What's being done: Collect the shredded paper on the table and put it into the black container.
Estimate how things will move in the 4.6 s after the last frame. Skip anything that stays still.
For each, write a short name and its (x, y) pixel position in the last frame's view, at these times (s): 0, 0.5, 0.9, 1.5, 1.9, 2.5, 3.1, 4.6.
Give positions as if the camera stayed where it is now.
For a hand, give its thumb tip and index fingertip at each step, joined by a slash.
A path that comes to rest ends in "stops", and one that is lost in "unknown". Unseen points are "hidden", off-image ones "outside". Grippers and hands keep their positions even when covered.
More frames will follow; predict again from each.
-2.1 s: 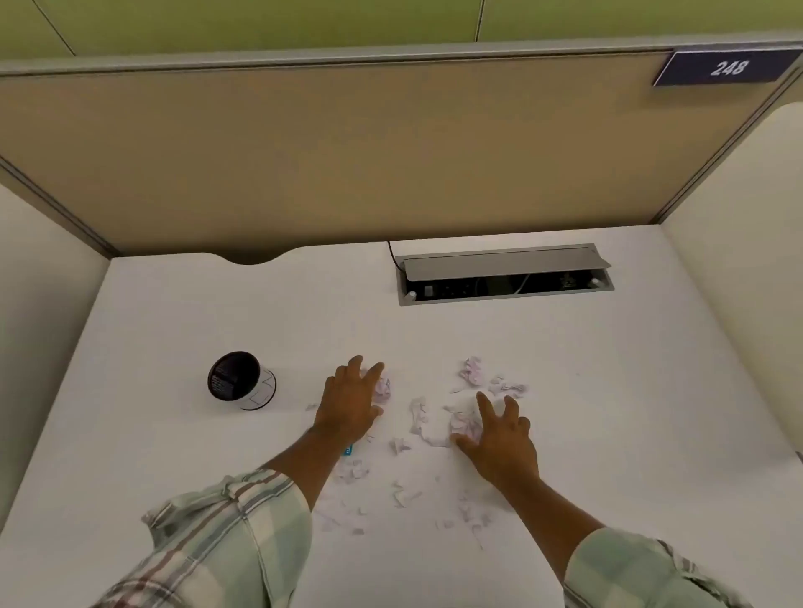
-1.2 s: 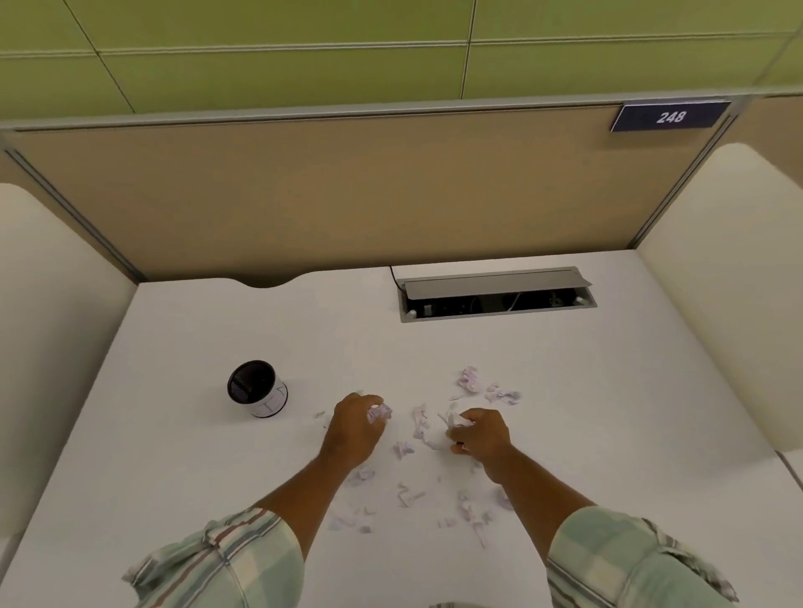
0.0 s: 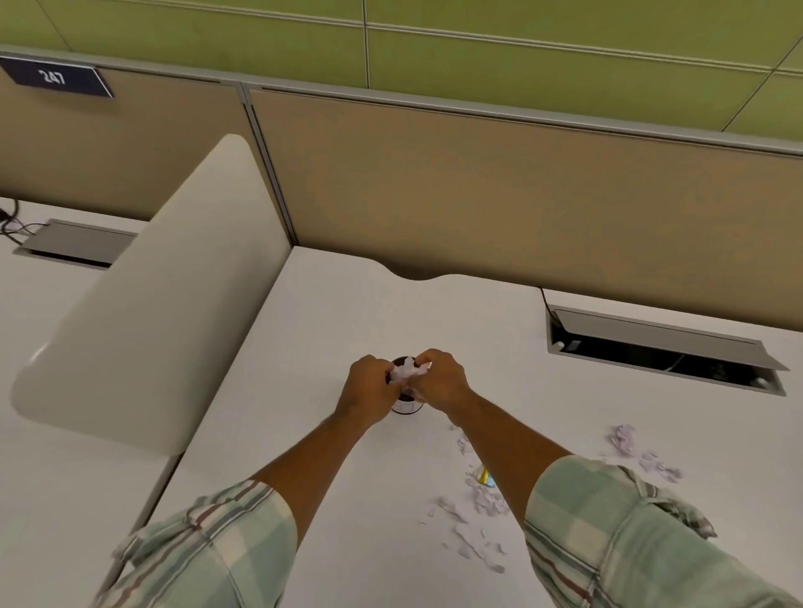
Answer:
handful of white paper shreds: (683, 602) (683, 602) (683, 602) (683, 602) (633, 594) (623, 576) (507, 437) (409, 378)
left hand: (402, 377)/(392, 389) (383, 394)/(386, 394) (419, 459)/(409, 445) (515, 576)/(478, 506) (516, 590)/(518, 556) (510, 562)/(513, 556) (440, 440)/(441, 440) (428, 408)/(433, 415)
right hand: (405, 376)/(414, 369) (457, 401)/(455, 391) (548, 474)/(547, 466) outside/(698, 606) outside/(623, 563) (618, 584)/(612, 580) (498, 448)/(500, 444) (495, 409)/(491, 402)

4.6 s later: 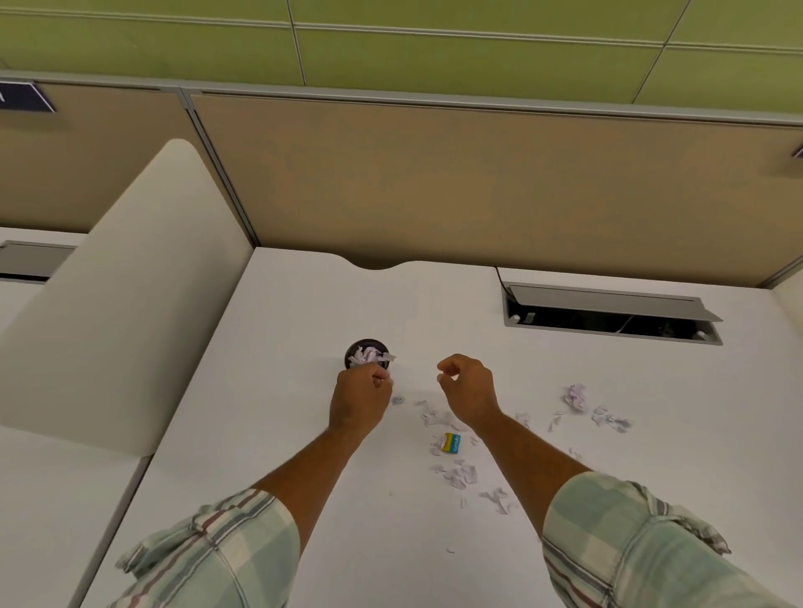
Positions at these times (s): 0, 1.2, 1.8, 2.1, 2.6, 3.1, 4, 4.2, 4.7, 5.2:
yellow and blue striped wrapper: hidden (468, 402) (464, 444) (448, 430) (423, 407) (355, 354) hidden hidden (363, 367) (363, 367)
bunch of crumpled white paper: (575, 397) hidden (479, 458) (477, 462) (453, 412) (375, 351) (359, 362) (356, 364) (365, 363) (365, 363)
left hand: (385, 383)/(390, 389) (493, 455)/(466, 389) (460, 441)/(457, 441) (458, 453)/(458, 449) (426, 408)/(431, 399) (364, 356)/(361, 345) (332, 354)/(334, 340) (327, 361)/(330, 344) (336, 362)/(338, 369) (338, 336)/(337, 340)
right hand: (449, 378)/(445, 372) (527, 408)/(546, 395) (495, 457)/(491, 443) (497, 456)/(490, 454) (450, 410)/(452, 404) (372, 350)/(377, 343) (381, 366)/(377, 367) (379, 370)/(374, 367) (406, 351)/(389, 345) (442, 387)/(445, 366)

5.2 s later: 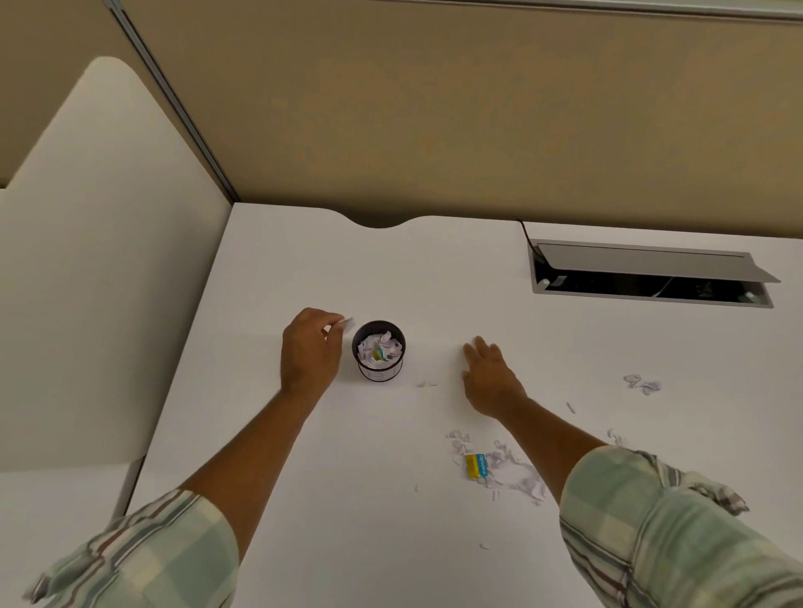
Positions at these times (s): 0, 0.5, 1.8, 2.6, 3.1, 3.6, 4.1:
yellow and blue striped wrapper: (477, 466) (477, 466) (477, 466) (464, 452) (398, 349) (383, 343) (368, 339)
left hand: (347, 321)/(346, 325) (371, 346)/(371, 329) (459, 470)/(451, 434) (458, 461)/(454, 447) (391, 363)/(389, 347) (364, 343)/(366, 347) (344, 345)/(351, 345)
right hand: (468, 370)/(469, 345) (472, 411)/(465, 372) (475, 487)/(501, 443) (457, 472)/(463, 456) (392, 372)/(399, 355) (396, 347)/(388, 341) (378, 367)/(380, 352)

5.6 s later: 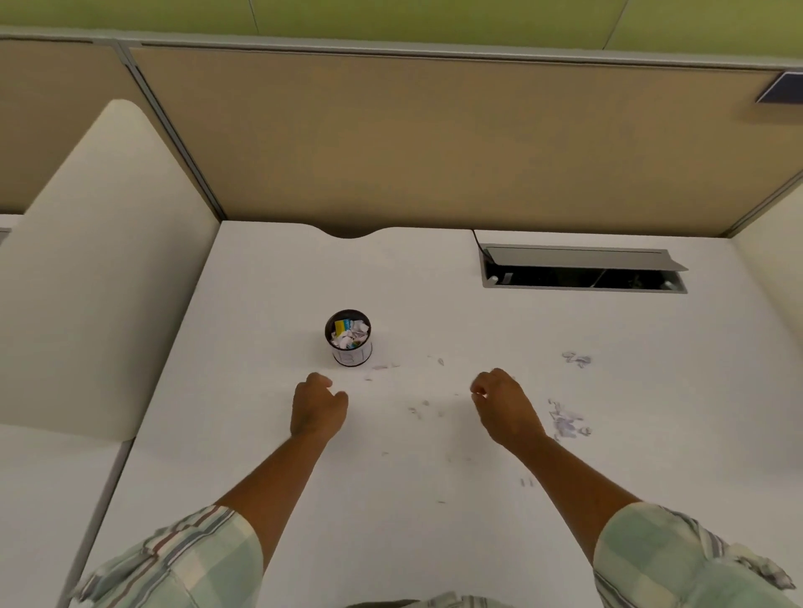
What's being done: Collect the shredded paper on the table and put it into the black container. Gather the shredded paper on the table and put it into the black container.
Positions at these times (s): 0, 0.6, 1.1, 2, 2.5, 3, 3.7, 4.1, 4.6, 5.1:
pile of small paper shreds: (566, 421) (566, 421) (566, 421) (566, 421) (566, 421) (566, 421) (566, 421) (566, 421) (531, 443) (491, 468)
left hand: (341, 399)/(329, 387) (444, 475)/(428, 454) (433, 384)/(407, 362) (499, 442)/(467, 403) (490, 444)/(473, 414) (461, 385)/(444, 354) (502, 473)/(489, 431) (441, 423)/(418, 391) (484, 471)/(475, 432) (478, 466)/(475, 464)
right hand: (487, 399)/(481, 401) (535, 472)/(528, 465) (577, 378)/(581, 358) (525, 448)/(538, 411) (518, 458)/(526, 425) (495, 401)/(509, 368) (506, 479)/(506, 435) (575, 423)/(583, 407) (508, 480)/(505, 451) (517, 497)/(508, 474)

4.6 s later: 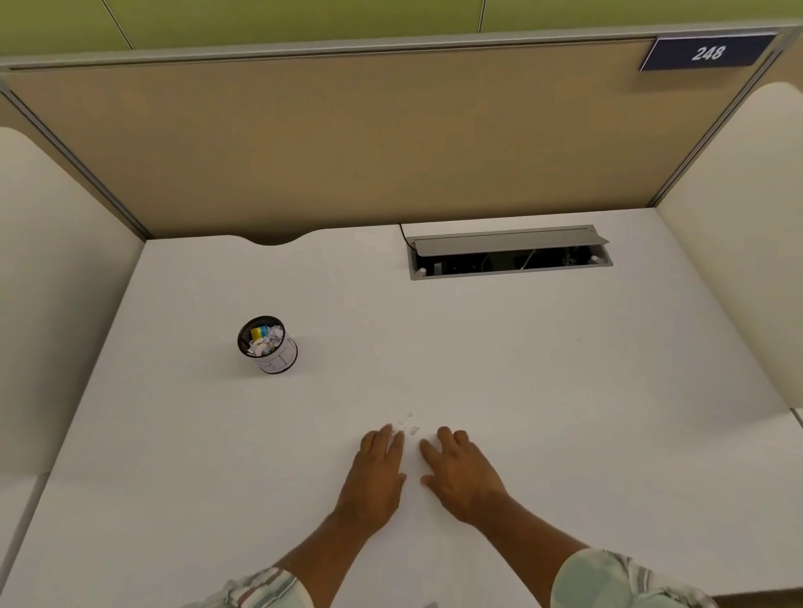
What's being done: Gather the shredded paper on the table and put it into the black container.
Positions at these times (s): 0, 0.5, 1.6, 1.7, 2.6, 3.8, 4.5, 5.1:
pile of small paper shreds: (430, 445) (416, 465) (301, 386) (274, 361) (236, 325) (264, 337) stops
left hand: (406, 464)/(398, 426) (401, 460)/(400, 459) (289, 384)/(295, 385) (268, 367)/(273, 365) (233, 339)/(242, 334) (365, 506)/(360, 443) (383, 465)/(385, 460) (402, 479)/(384, 446)
right hand: (429, 470)/(428, 442) (440, 486)/(432, 464) (329, 384)/(336, 384) (307, 363)/(313, 362) (266, 326)/(260, 328) (478, 432)/(485, 436) (436, 428)/(424, 431) (402, 463)/(404, 441)

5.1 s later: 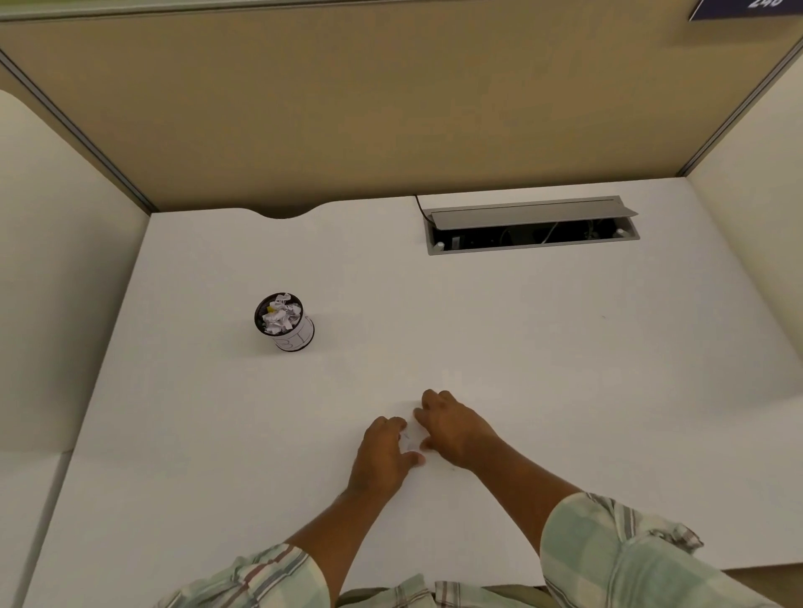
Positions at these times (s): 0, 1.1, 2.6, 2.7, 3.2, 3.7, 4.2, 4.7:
left hand: (426, 456)/(407, 424) (396, 439)/(402, 445) (252, 311)/(253, 314) (251, 310)/(253, 313) (330, 354)/(329, 361) (410, 441)/(400, 422) (415, 442)/(407, 448) (424, 446)/(417, 439)
right hand: (425, 440)/(426, 419) (422, 432)/(419, 440) (290, 301)/(283, 306) (295, 299)/(288, 305) (390, 338)/(389, 341) (437, 393)/(434, 388) (446, 396)/(443, 396) (473, 466)/(467, 461)

